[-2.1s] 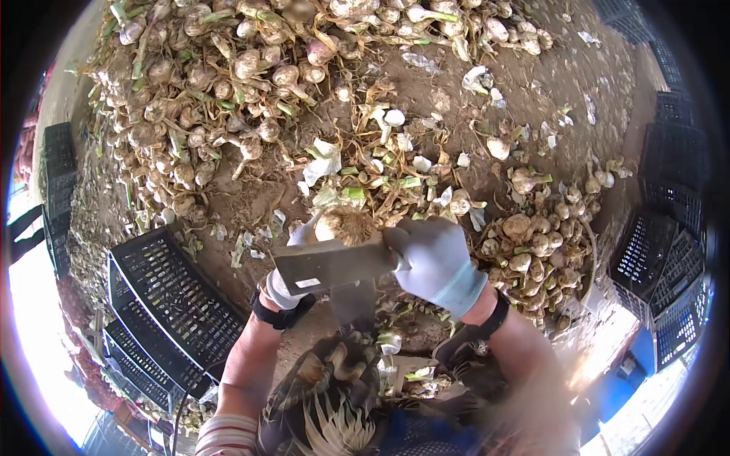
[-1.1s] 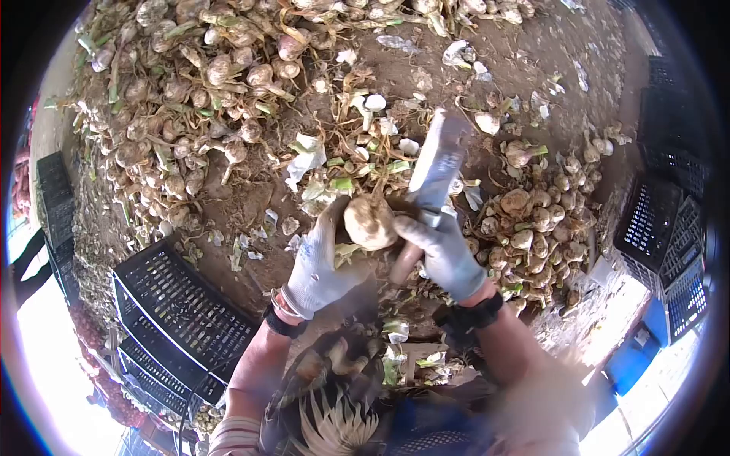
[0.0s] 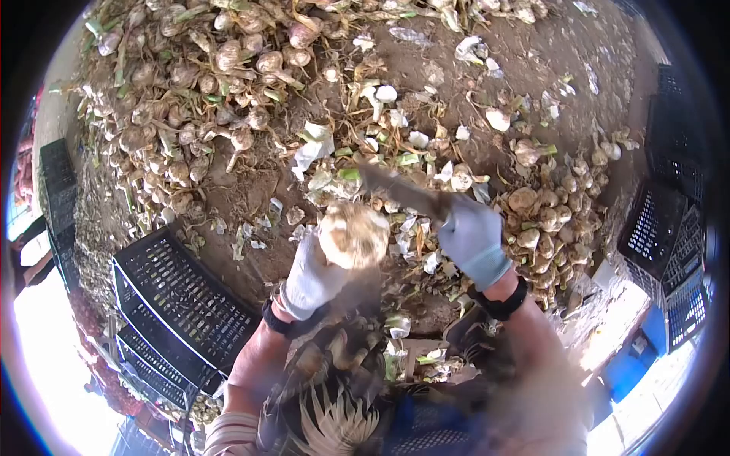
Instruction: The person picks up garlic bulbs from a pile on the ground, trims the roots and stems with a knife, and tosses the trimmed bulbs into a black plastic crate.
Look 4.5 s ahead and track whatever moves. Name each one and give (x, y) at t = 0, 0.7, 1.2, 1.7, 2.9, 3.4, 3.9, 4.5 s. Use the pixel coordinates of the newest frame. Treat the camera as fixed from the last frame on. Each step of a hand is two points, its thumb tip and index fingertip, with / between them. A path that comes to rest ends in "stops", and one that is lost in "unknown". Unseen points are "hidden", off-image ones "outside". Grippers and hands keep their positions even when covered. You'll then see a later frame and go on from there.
cleaver knife: (405, 192) (439, 162) (383, 196) (388, 147) (344, 200) (410, 175) (395, 145) (328, 233)
large garlic bulb: (352, 236) (376, 233) (456, 243) hidden hidden hidden hidden hidden
small garlic bulb: (242, 139) (242, 139) (242, 139) (284, 154) hidden hidden hidden hidden
brownish garlic bulb: (258, 119) (258, 119) (258, 119) (258, 119) (258, 119) (274, 110) (343, 206) (335, 202)
left hand: (357, 257)/(359, 228) (344, 216)/(331, 185) (452, 281)/(471, 229) (289, 169)/(286, 161) (350, 246)/(358, 238) (275, 128)/(269, 107) (344, 215)/(346, 192) (333, 229)/(326, 191)
right hand: (442, 219)/(436, 210) (400, 218)/(391, 207) (395, 241)/(397, 217) (369, 200)/(368, 195) (389, 224)/(390, 216) (395, 222)/(396, 215) (366, 197)/(367, 186) (387, 227)/(381, 221)

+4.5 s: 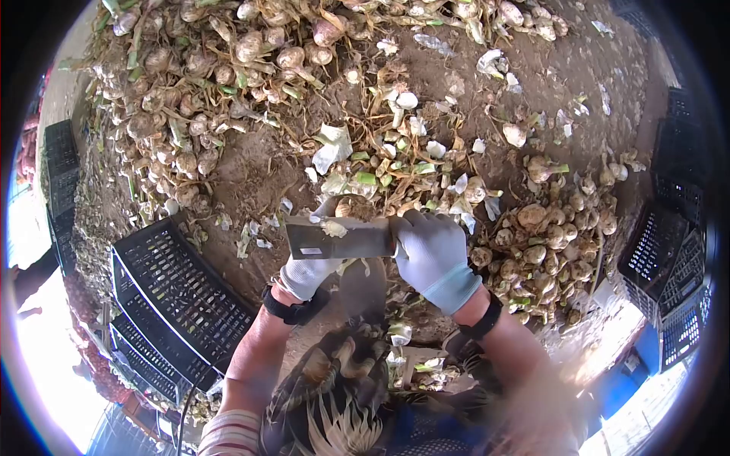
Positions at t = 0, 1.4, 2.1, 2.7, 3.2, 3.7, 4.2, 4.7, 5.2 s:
cleaver knife: (342, 239) (416, 187) (373, 213) (358, 235) (393, 216) (426, 183) (478, 136) (367, 218) (356, 230)
garlic bulb with stem: (291, 58) (296, 57) (329, 124) (370, 209) (366, 211) hidden hidden hidden hidden
tan garlic bulb: (319, 56) (319, 56) (319, 56) (319, 56) (319, 56) (319, 56) (395, 156) (382, 187) (376, 192)
left hand: (348, 235)/(341, 195) (310, 70)/(293, 59) (385, 237)/(381, 197) (377, 245)/(369, 205) (367, 250)/(389, 242) (333, 74)/(305, 61) (380, 174)/(382, 142) (386, 225)/(393, 204) (377, 227)/(364, 178)
right hand: (403, 237)/(397, 230) (404, 233)/(405, 228) (409, 231)/(408, 207) (408, 237)/(407, 228) (407, 237)/(408, 227) (407, 226)/(407, 220) (427, 167)/(423, 157) (421, 220)/(423, 208) (411, 235)/(412, 223)

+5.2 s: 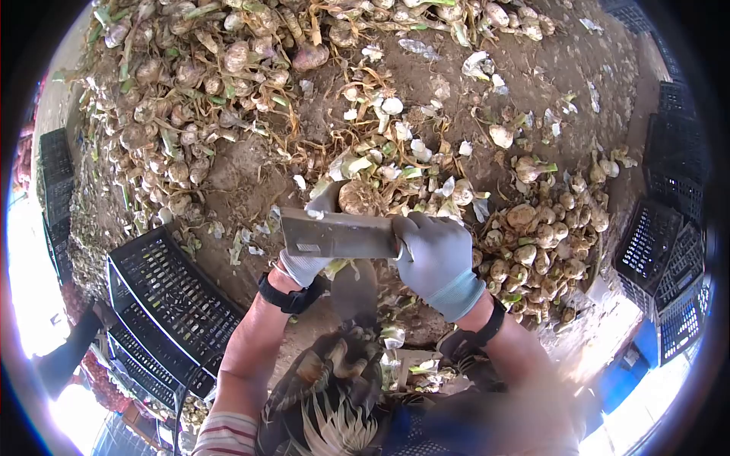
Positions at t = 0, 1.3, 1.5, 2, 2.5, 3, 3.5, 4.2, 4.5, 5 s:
cleaver knife: (342, 236) (421, 201) (416, 189) (420, 137) (331, 239) (344, 240) (380, 210) (409, 193) (423, 185) (467, 127)
pale garlic bulb: (237, 57) (237, 57) (263, 88) (352, 199) (344, 205) (349, 216) (363, 290) hidden hidden hidden
purple garlic bulb: (310, 57) (310, 57) (310, 57) (310, 57) (310, 57) (310, 57) (310, 57) (310, 57) (315, 49) (383, 148)
left hand: (363, 232)/(349, 184) (313, 76)/(290, 45) (248, 74)/(242, 40) (345, 216)/(345, 165) (352, 236)/(338, 185) (355, 253)/(346, 210) (369, 291)/(364, 240) (445, 234)/(464, 203) (307, 70)/(322, 43) (380, 173)/(372, 116)
right hand: (397, 239)/(397, 228) (404, 244)/(405, 242) (400, 232)/(400, 227) (377, 194)/(373, 182) (390, 237)/(387, 230) (390, 237)/(388, 233) (405, 236)/(407, 235) (390, 250)/(390, 247) (404, 230)/(404, 226) (409, 163)/(405, 150)

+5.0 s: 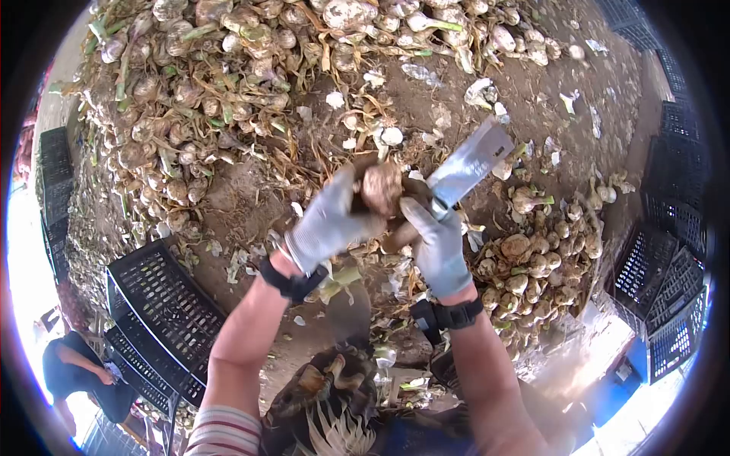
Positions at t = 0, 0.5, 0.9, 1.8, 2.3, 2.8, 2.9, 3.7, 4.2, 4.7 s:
cleaver knife: (465, 169) (352, 259) (349, 257) (445, 201) (334, 268) (335, 266) (336, 267) (343, 273) (394, 240) (408, 237)
purple garlic bulb: (381, 186) (367, 218) (366, 227) (371, 254) (349, 235) (348, 239) (349, 241) (352, 249) (352, 268) (388, 245)
left hand: (377, 210)/(371, 152) (358, 232)/(353, 193) (329, 258)/(356, 214) (360, 272)/(359, 229) (359, 273)/(358, 261) (356, 276)/(355, 268) (356, 273)/(352, 264) (356, 280)/(350, 263) (358, 284)/(360, 260) (379, 258)/(390, 209)
right hand: (406, 205)/(402, 189) (407, 261)/(406, 250) (402, 265)/(401, 256) (394, 247)/(391, 233) (384, 278)/(382, 268) (385, 279)/(382, 270) (388, 277)/(384, 269) (387, 284)/(385, 275) (398, 273)/(401, 259) (404, 275)/(401, 264)

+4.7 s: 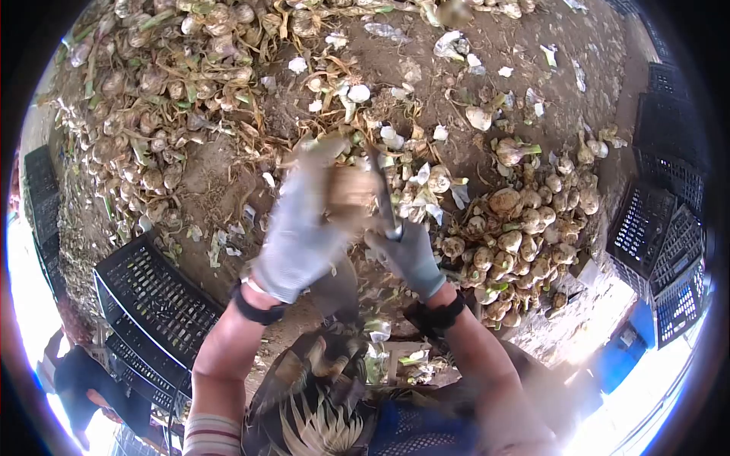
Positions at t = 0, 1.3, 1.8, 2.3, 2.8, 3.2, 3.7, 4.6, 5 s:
cleaver knife: (383, 194) (620, 226) (482, 174) (462, 174) (473, 183) (442, 181) (431, 187) (436, 195) (384, 201)
bunch of garlic trimmings: hidden (303, 180) (206, 229) (203, 259) (174, 238) stops
small white garlic bulb with green stem: hidden hidden hidden (142, 225) (142, 225) (142, 225) (142, 225) (138, 260) (233, 290)
left hand: (346, 212)/(350, 154) (302, 215)/(306, 194) (361, 95)/(346, 59) (243, 286)/(234, 264) (83, 147)/(89, 154) (220, 196)/(200, 178) (189, 197)/(174, 191) (155, 258)/(135, 245) (245, 291)/(234, 270)
right hand: (382, 234)/(379, 223) (579, 213)/(580, 214) (447, 211)/(449, 201) (426, 214)/(427, 207) (436, 224)/(439, 218) (409, 231)/(411, 219) (398, 233)/(401, 224) (401, 239)/(405, 228) (349, 263)/(351, 245)

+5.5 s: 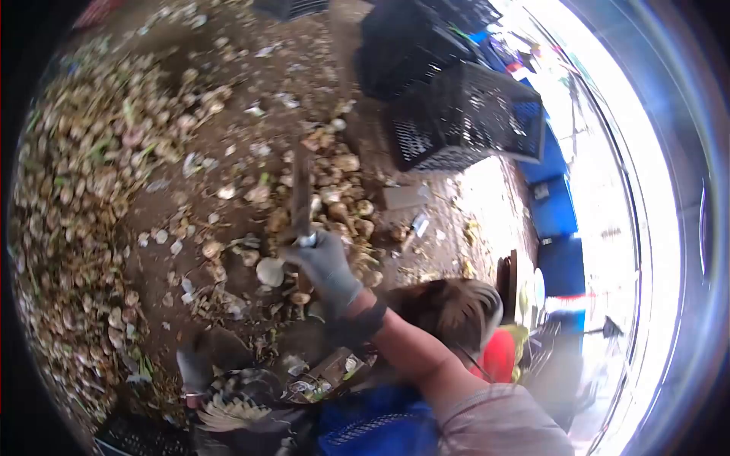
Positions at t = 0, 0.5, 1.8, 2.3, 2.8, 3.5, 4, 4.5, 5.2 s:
cleaver knife: (301, 194) (554, 203) (168, 234) (162, 307) (182, 281) (188, 265) (159, 249) (160, 323) (174, 300)
round garlic bulb: hidden hidden (137, 260) (138, 275) (126, 283) hidden hidden hidden hidden
dirt-streaked garlic bulb: (131, 298) (131, 298) (131, 298) (131, 298) (131, 298) (127, 295) (162, 301) (170, 313) (172, 315)
left hand: (209, 341)/(206, 331) (201, 385)/(199, 379) (175, 284)/(167, 268) (173, 304)/(158, 287) (178, 311)/(165, 291) (138, 297)/(124, 289) (166, 299)/(160, 290) (172, 323)/(156, 309) (172, 316)/(167, 304)
right hand: (281, 250)/(282, 242) (533, 182)/(525, 181) (171, 269)/(170, 264) (184, 286)/(179, 284) (196, 290)/(194, 284) (193, 290)/(196, 289) (158, 283)/(159, 281) (180, 301)/(177, 299) (193, 292)/(192, 289)

